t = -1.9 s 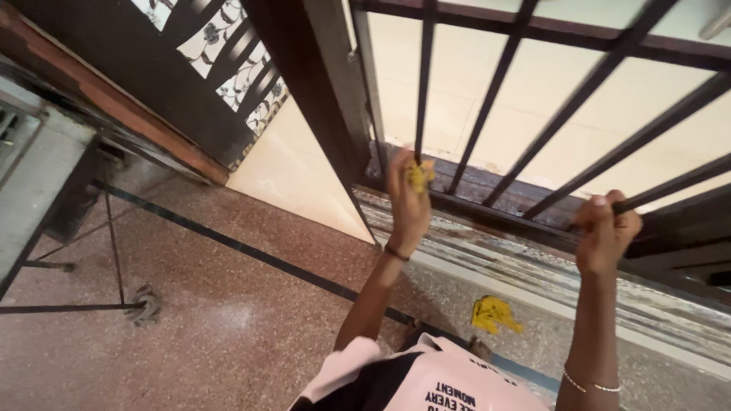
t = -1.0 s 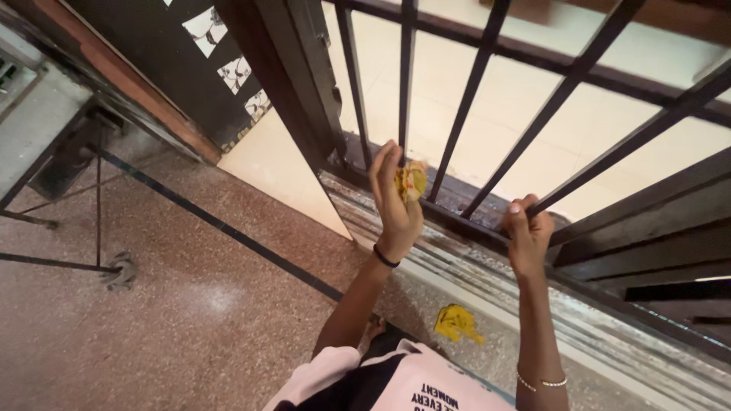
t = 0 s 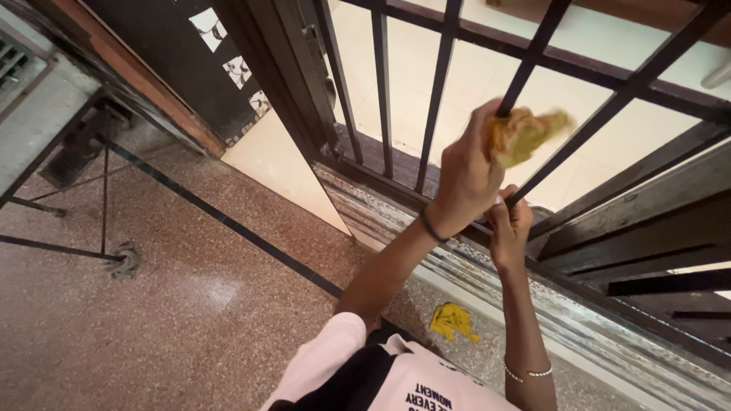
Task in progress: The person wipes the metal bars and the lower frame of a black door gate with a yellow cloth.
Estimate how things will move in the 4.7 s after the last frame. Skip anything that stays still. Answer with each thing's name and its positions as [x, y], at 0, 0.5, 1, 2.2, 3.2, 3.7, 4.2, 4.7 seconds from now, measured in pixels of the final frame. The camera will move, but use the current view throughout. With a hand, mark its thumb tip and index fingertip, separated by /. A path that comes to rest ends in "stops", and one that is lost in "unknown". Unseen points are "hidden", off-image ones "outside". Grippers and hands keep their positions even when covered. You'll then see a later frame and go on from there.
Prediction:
yellow cloth: [523, 135] [466, 203] [514, 216] [377, 209] [391, 193] [446, 210] [458, 208] [454, 206]
left hand: [516, 145]/[506, 111] [458, 195]/[460, 169] [524, 224]/[513, 193] [378, 211]/[385, 194] [369, 200]/[372, 186] [448, 234]/[463, 222] [465, 231]/[475, 219] [469, 222]/[472, 208]
right hand: [498, 196]/[494, 207] [505, 213]/[493, 199] [517, 215]/[551, 190] [431, 243]/[446, 246] [410, 240]/[418, 212] [476, 247]/[498, 227] [472, 260]/[501, 221] [471, 264]/[500, 222]

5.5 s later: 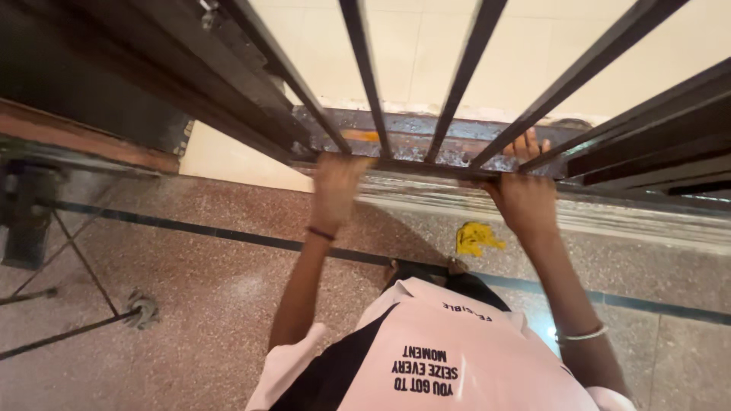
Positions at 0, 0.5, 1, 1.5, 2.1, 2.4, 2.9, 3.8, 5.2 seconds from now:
yellow cloth: [361, 151] [421, 152] [452, 148] [475, 160] [453, 171] [353, 145] [457, 151] [331, 161] [433, 83]
left hand: [367, 168]/[371, 161] [431, 175]/[442, 165] [447, 174]/[455, 159] [470, 183]/[477, 171] [452, 187]/[462, 173] [364, 168]/[363, 158] [454, 181]/[461, 168] [352, 175]/[354, 157] [430, 128]/[416, 103]
right hand: [479, 185]/[508, 140] [482, 183]/[512, 138] [477, 183]/[506, 139] [480, 183]/[507, 143] [480, 185]/[507, 145] [479, 188]/[508, 147] [478, 190]/[506, 148] [475, 190]/[502, 148] [531, 199]/[449, 114]

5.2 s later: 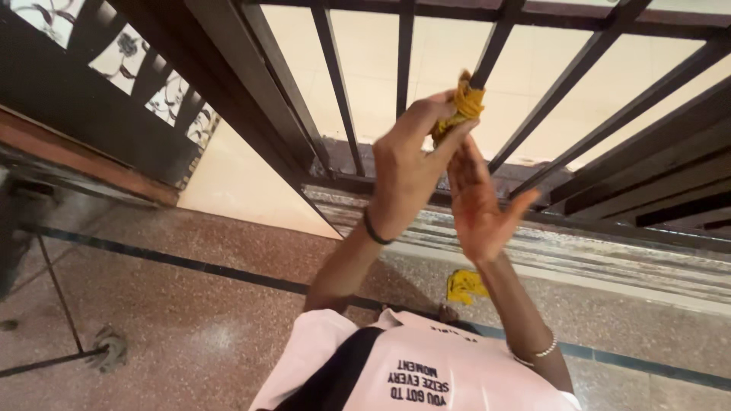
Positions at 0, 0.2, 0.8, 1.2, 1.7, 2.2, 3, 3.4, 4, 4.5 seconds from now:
yellow cloth: [463, 105] [449, 158] [457, 117] [446, 169] [498, 174] [615, 112] [537, 121] [496, 128] [448, 183] [418, 88]
left hand: [458, 140]/[449, 119] [454, 170]/[444, 153] [452, 145]/[443, 124] [451, 184]/[444, 167] [499, 183]/[496, 172] [592, 151]/[593, 132] [531, 143]/[524, 136] [489, 153]/[484, 144] [445, 190]/[443, 181] [427, 105]/[414, 94]
right hand: [540, 195]/[469, 136] [542, 193]/[457, 149] [539, 218]/[470, 190] [574, 217]/[526, 167] [532, 208]/[524, 182] [551, 219]/[566, 168] [507, 193]/[524, 179] [507, 190]/[526, 179] [508, 186]/[529, 178] [507, 183]/[527, 177]

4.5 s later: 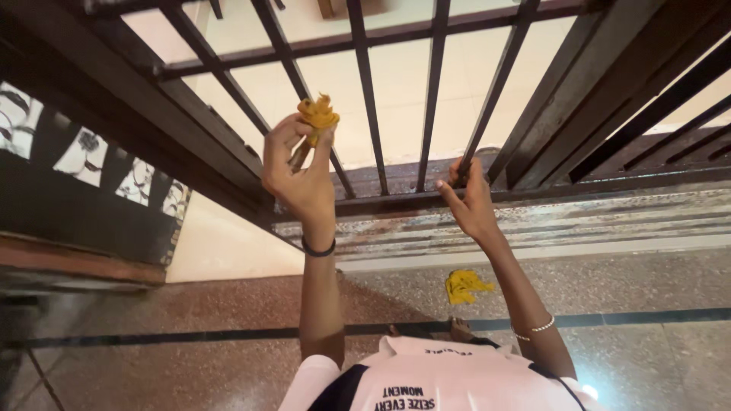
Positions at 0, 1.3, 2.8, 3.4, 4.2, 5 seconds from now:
yellow cloth: [318, 115] [342, 185] [368, 205] [349, 209] [382, 206] [330, 211]
left hand: [331, 128]/[314, 121] [350, 192]/[337, 180] [383, 212]/[373, 207] [354, 216]/[349, 210] [379, 212]/[378, 209] [349, 215]/[347, 205]
right hand: [440, 180]/[456, 171] [435, 160]/[438, 121] [424, 133]/[412, 149] [420, 156]/[414, 138] [434, 220]/[442, 201] [430, 214]/[446, 179]

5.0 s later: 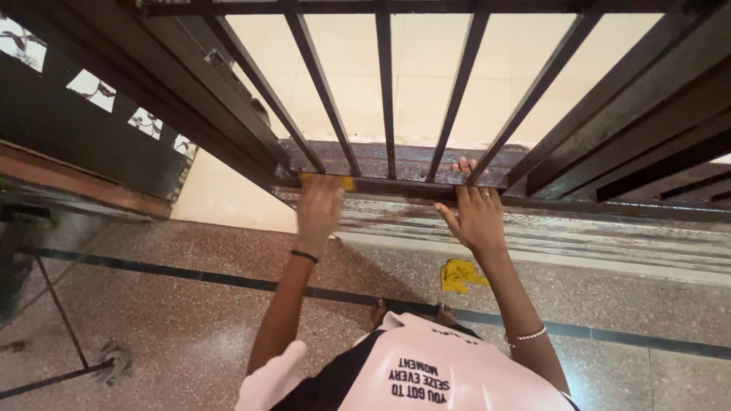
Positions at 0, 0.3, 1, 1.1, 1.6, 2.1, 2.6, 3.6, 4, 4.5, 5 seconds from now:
yellow cloth: [333, 183] [418, 161] [399, 158] [413, 160] [394, 157] [417, 187] [470, 190] [310, 151] [312, 138] [327, 140] [393, 148]
left hand: [352, 190]/[351, 179] [436, 188]/[427, 191] [428, 168]/[413, 161] [430, 180]/[426, 168] [432, 182]/[404, 188] [418, 194]/[416, 187] [463, 206]/[465, 190] [345, 172]/[319, 147] [334, 149]/[309, 121] [356, 154]/[342, 141] [427, 166]/[412, 143]
right hand: [436, 202]/[460, 168] [431, 205]/[458, 159] [427, 199]/[462, 155] [427, 199]/[463, 156] [458, 231]/[490, 195] [490, 247]/[517, 234] [441, 250]/[473, 204] [416, 200]/[446, 149] [418, 192]/[448, 147] [422, 195]/[448, 142] [432, 195]/[460, 147]

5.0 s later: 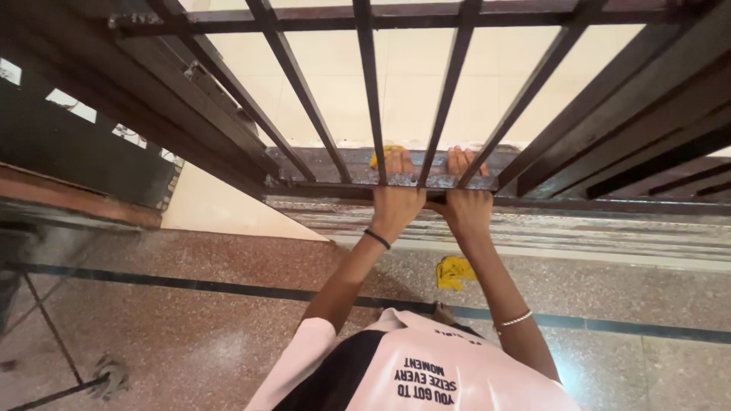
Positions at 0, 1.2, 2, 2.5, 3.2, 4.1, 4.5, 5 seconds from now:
yellow cloth: [386, 156] [454, 152] [285, 196] [367, 178] [409, 184] [459, 203] [454, 171] [495, 193]
left hand: [420, 174]/[405, 151] [466, 184]/[469, 161] [299, 199]/[297, 196] [381, 218]/[386, 202] [324, 195]/[308, 167] [342, 183]/[328, 157] [337, 180]/[325, 155] [336, 173]/[325, 152]
right hand: [426, 203]/[454, 154] [441, 218]/[464, 191] [428, 210]/[444, 174] [384, 224]/[380, 194] [401, 210]/[414, 192] [445, 223]/[465, 206] [444, 207]/[459, 194] [487, 216]/[493, 202]

